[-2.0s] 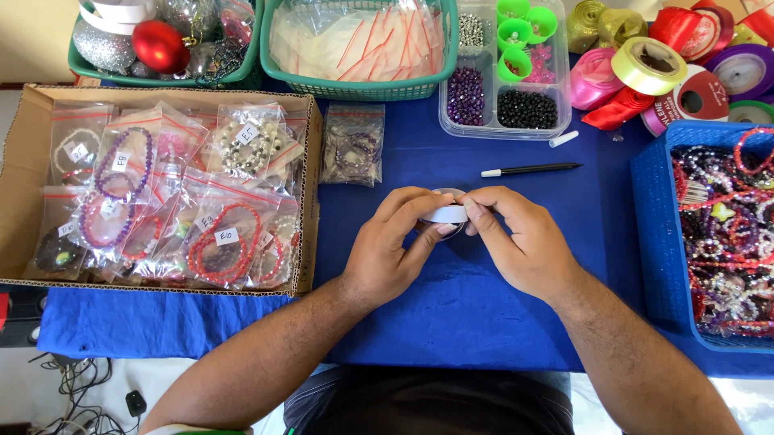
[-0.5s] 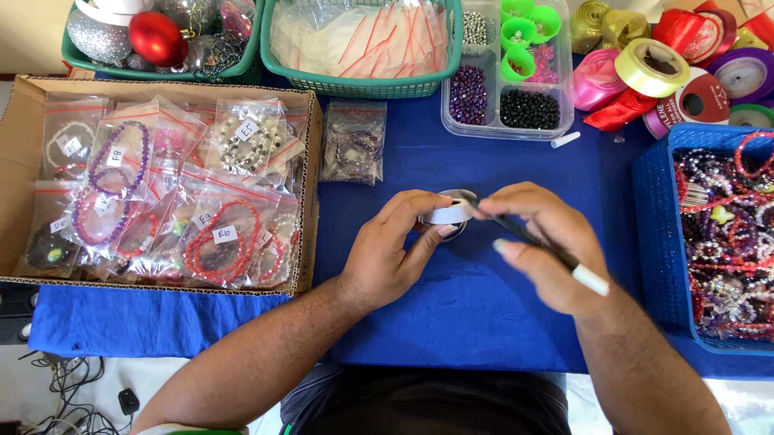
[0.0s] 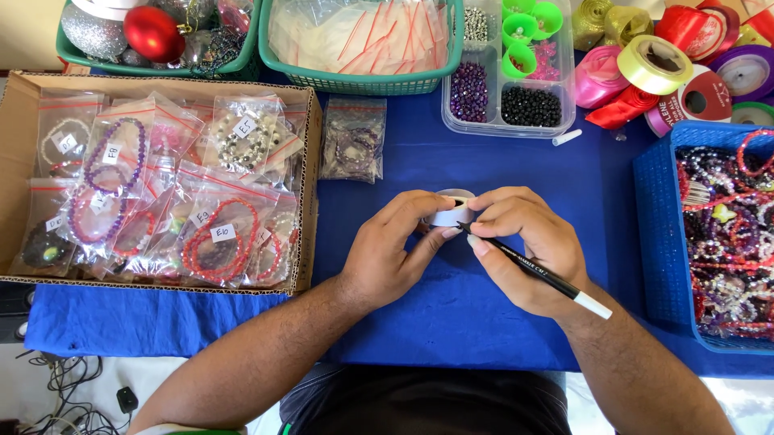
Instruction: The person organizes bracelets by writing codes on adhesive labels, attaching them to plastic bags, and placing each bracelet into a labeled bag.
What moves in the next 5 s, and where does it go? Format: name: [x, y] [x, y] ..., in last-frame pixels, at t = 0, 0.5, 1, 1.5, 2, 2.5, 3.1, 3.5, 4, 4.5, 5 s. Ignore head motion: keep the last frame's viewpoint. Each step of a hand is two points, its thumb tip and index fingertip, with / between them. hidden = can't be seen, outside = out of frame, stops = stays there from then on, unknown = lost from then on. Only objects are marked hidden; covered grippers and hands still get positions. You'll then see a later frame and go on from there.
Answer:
black marker with white end: [535, 269] [527, 266] [526, 268] [534, 269] [544, 268] [537, 264] [530, 265] [534, 267] [549, 205] [528, 159] [528, 148]
right hand: [474, 240]/[482, 234] [470, 240]/[477, 228] [470, 241]/[476, 229] [473, 235]/[486, 235] [488, 234]/[495, 224] [479, 238]/[487, 229] [475, 235]/[482, 226] [476, 238]/[483, 231] [535, 167]/[545, 152] [548, 172]/[570, 148] [533, 169]/[553, 147]

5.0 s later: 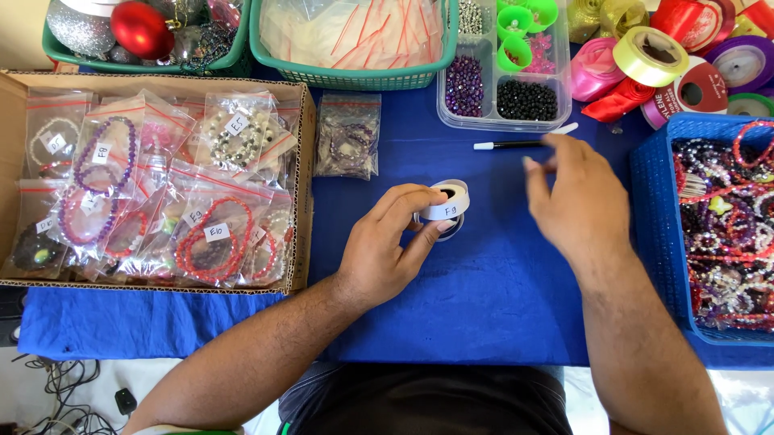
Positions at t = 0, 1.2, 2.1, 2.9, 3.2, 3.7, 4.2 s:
roll of white adhesive labels: [445, 199] [446, 195] [444, 196] [448, 197] [459, 189] [481, 167] [489, 166]
zip bag with purple bead bracelet (F9): [347, 135] [347, 135] [347, 135] [347, 135] [347, 135] [361, 137] [413, 158]
small white label marked F9: [450, 210] [460, 200] [458, 198] [466, 198] [472, 194] hidden hidden
left hand: [443, 228]/[440, 198] [439, 227]/[444, 189] [441, 225]/[447, 189] [442, 230]/[452, 200] [439, 221]/[437, 186] [391, 178]/[375, 135] [382, 168]/[385, 148]
right hand: [531, 164]/[551, 141] [458, 212]/[468, 184] [457, 212]/[470, 203] [466, 211]/[479, 188] [474, 208]/[493, 186] [486, 185]/[495, 166] [502, 181]/[517, 155]

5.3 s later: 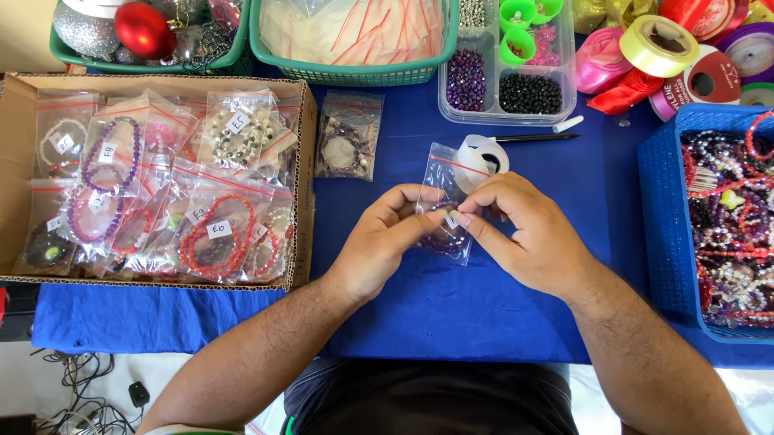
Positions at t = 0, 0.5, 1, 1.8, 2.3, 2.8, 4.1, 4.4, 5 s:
black marker with white end: [530, 138] [530, 138] [530, 138] [530, 138] [530, 138] [530, 138] [498, 233] [498, 240] [516, 233]
roll of white adhesive labels: [487, 161] [487, 161] [487, 161] [487, 161] [487, 161] [487, 161] [455, 218] stops
zip bag with purple bead bracelet (F9): [446, 205] [448, 215] [448, 212] [419, 217] [119, 151] [132, 152] stops
small white label marked F9: [451, 220] [449, 218] [453, 221] [419, 230] [128, 155] [136, 146] stops
left hand: [430, 213]/[438, 196] [442, 227]/[440, 201] [443, 230]/[442, 199] [408, 226]/[407, 195] [137, 162]/[92, 124] [359, 176]/[339, 126] [447, 243]/[447, 220] [445, 258]/[449, 229] [442, 253]/[445, 216]
right hand: [464, 225]/[469, 210] [460, 224]/[469, 203] [466, 214]/[479, 195] [496, 193]/[509, 181] [496, 193]/[509, 180] [538, 182]/[533, 157] [477, 255]/[462, 198] [468, 255]/[458, 224] [486, 242]/[477, 217]

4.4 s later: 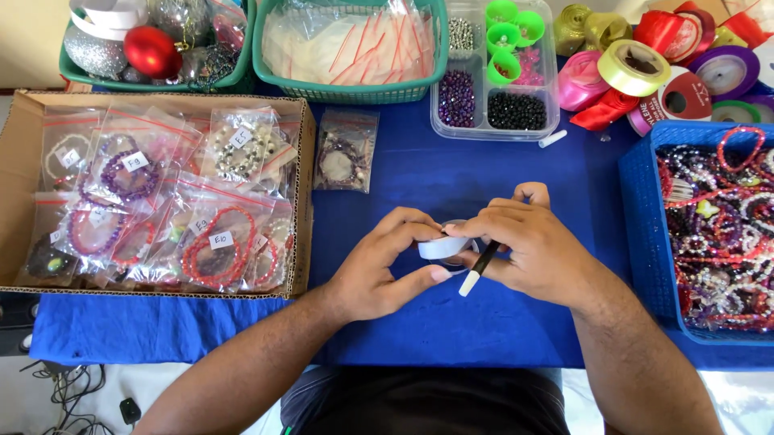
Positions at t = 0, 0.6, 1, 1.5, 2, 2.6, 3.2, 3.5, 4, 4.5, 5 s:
black marker with white end: [489, 251] [506, 244] [552, 243] [548, 269] [531, 288] [509, 283] [506, 284] [506, 286] [515, 282] stops
roll of white adhesive labels: [445, 240] [447, 235] [444, 230] [438, 230] [434, 232] stops
left hand: [439, 270]/[441, 242] [436, 264]/[438, 228] [436, 258]/[439, 222] [432, 259]/[438, 224] [428, 258]/[426, 230] stops
right hand: [461, 267]/[450, 236] [478, 254]/[468, 229] [500, 225]/[493, 214] [486, 246]/[487, 232] [471, 265]/[469, 244] [455, 259]/[463, 253] [452, 262]/[457, 254] [451, 262]/[460, 258] [462, 257]/[467, 253] stops

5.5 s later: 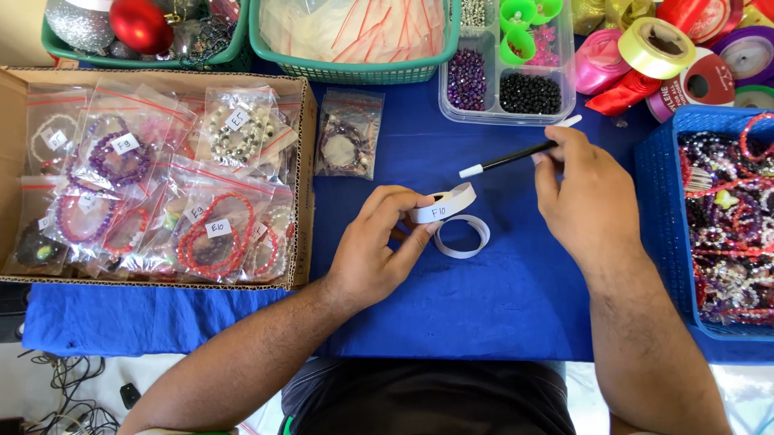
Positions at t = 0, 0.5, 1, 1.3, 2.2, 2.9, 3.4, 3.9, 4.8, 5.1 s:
roll of white adhesive labels: [438, 207] [439, 206] [436, 207] [433, 210] [430, 211] [428, 203] [431, 190] [460, 168] stops
zip bag with purple bead bracelet (F10): [348, 134] [348, 134] [348, 134] [348, 134] [348, 134] [348, 134] [348, 134] [360, 141] [421, 195] [429, 210]
small white label marked F10: [438, 211] [439, 212] [441, 211] [443, 214] [443, 207] [451, 215] [447, 199] hidden hidden [444, 229]
left hand: [430, 230]/[429, 204] [432, 228]/[429, 202] [432, 231]/[427, 204] [429, 235]/[435, 203] [434, 236]/[433, 204] [430, 224]/[425, 197] [426, 218]/[437, 196] [423, 205]/[380, 153] [385, 186]/[391, 165] [382, 188]/[394, 169]
right hand: [539, 159]/[554, 135] [532, 154]/[548, 135] [486, 181]/[494, 167] [438, 233]/[449, 196] [442, 222]/[451, 207] [457, 217]/[469, 208] [451, 207]/[461, 184] [461, 188]/[471, 170] [478, 203]/[497, 182] [451, 231]/[460, 220]

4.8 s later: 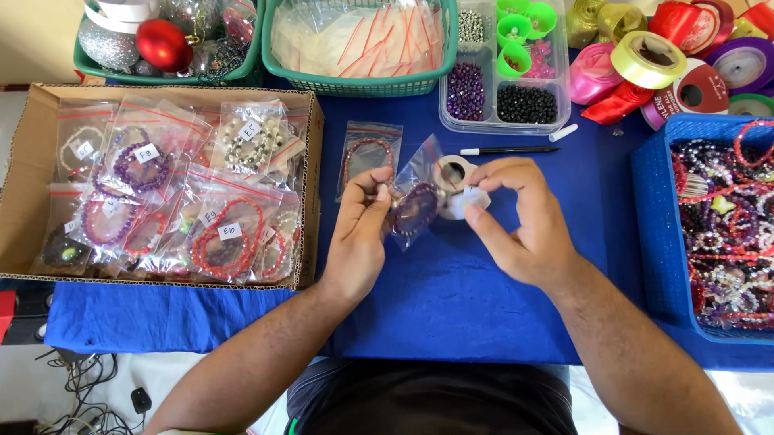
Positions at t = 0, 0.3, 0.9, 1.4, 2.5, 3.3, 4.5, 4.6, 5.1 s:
zip bag with purple bead bracelet (F10): [415, 199] [422, 214] [430, 224] [440, 225] [441, 227] [442, 227] [107, 182] [118, 181] [138, 192]
small white label marked F10: hidden [439, 233] [439, 233] [440, 232] [442, 231] [444, 230] [112, 181] [129, 186] [139, 189]
left hand: [383, 193]/[389, 172] [379, 194]/[391, 176] [414, 239]/[408, 176] [425, 246]/[419, 184] [429, 239]/[423, 184] [428, 239]/[421, 186] [99, 180]/[80, 183] [120, 190]/[99, 189] [317, 205]/[302, 187]
right hand: [470, 207]/[488, 187] [446, 235]/[453, 223] [440, 232]/[452, 216] [451, 225]/[467, 198] [454, 229]/[467, 202] [469, 219]/[471, 203] [471, 209]/[477, 196] [473, 210]/[479, 197] [485, 194]/[493, 179]

